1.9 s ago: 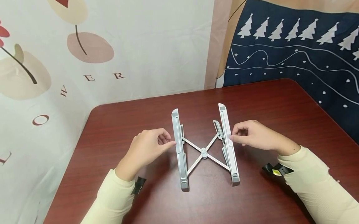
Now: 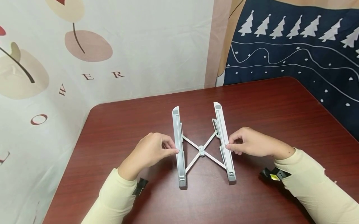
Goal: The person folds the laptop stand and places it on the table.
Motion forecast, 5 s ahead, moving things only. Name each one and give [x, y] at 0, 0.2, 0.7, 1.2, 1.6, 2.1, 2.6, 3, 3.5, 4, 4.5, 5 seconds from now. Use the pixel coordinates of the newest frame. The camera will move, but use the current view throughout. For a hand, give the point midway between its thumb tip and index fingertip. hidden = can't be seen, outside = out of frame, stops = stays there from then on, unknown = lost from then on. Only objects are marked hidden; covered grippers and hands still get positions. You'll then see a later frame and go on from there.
right hand: [225, 151] [225, 151] [224, 152] [222, 152] [222, 152] [220, 152] [221, 152] [220, 153] [219, 153] [217, 153] stops

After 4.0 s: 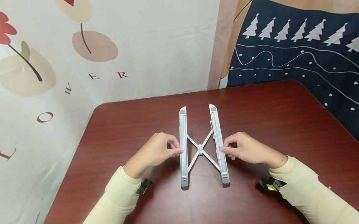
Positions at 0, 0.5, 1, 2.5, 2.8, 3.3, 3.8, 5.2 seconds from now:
left hand: [176, 152] [177, 152] [177, 152] [177, 153] [178, 153] [180, 154] [180, 153] [184, 153]
right hand: [220, 154] [219, 154] [217, 155] [214, 154] [213, 154] [212, 155] [211, 154] [209, 154]

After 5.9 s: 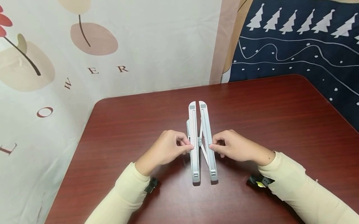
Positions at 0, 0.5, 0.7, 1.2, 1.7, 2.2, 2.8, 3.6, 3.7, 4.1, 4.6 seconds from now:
right hand: [209, 151] [206, 151] [205, 151] [203, 152] [203, 152] [203, 153] [203, 153] [203, 153] [202, 153] [203, 142] [195, 101]

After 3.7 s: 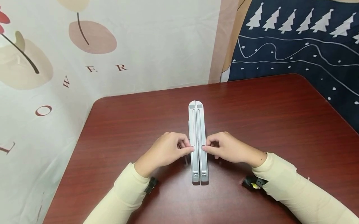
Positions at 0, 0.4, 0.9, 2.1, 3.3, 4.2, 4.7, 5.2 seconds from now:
silver folding laptop stand: [198, 142] [198, 142] [198, 142] [198, 142] [196, 142] [193, 142] [189, 141] [184, 139]
left hand: [186, 151] [186, 151] [186, 151] [188, 159] [186, 160] [181, 160] [174, 158] [167, 156]
right hand: [202, 152] [203, 140] [195, 100] [189, 103] [193, 101] stops

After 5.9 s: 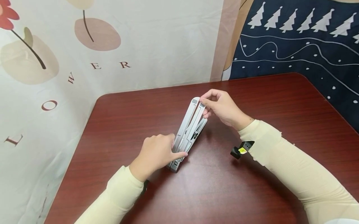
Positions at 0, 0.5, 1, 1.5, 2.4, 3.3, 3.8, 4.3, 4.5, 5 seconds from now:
silver folding laptop stand: [187, 135] [188, 135] [188, 135] [187, 134] [186, 133] [191, 128] [196, 128] [199, 129] stops
left hand: [173, 153] [171, 152] [168, 151] [167, 151] [165, 148] [166, 140] [170, 134] [174, 126] [175, 122] [178, 112]
right hand: [195, 101] [197, 103] [199, 105] [201, 111] [198, 126] [208, 132] [214, 138] [214, 145] [211, 146] [213, 154]

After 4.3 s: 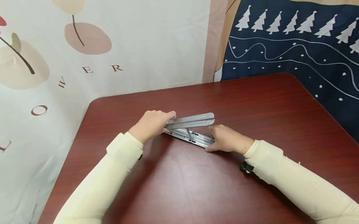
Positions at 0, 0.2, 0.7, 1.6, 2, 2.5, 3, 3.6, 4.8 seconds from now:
silver folding laptop stand: [190, 129] [190, 129] [190, 130] [192, 136] [188, 137] stops
left hand: [166, 127] [167, 123] [169, 113] [180, 113] [178, 113] [170, 122] [176, 133] stops
right hand: [205, 145] [202, 146] [204, 154] [198, 164] [197, 162] [193, 128] [185, 126] stops

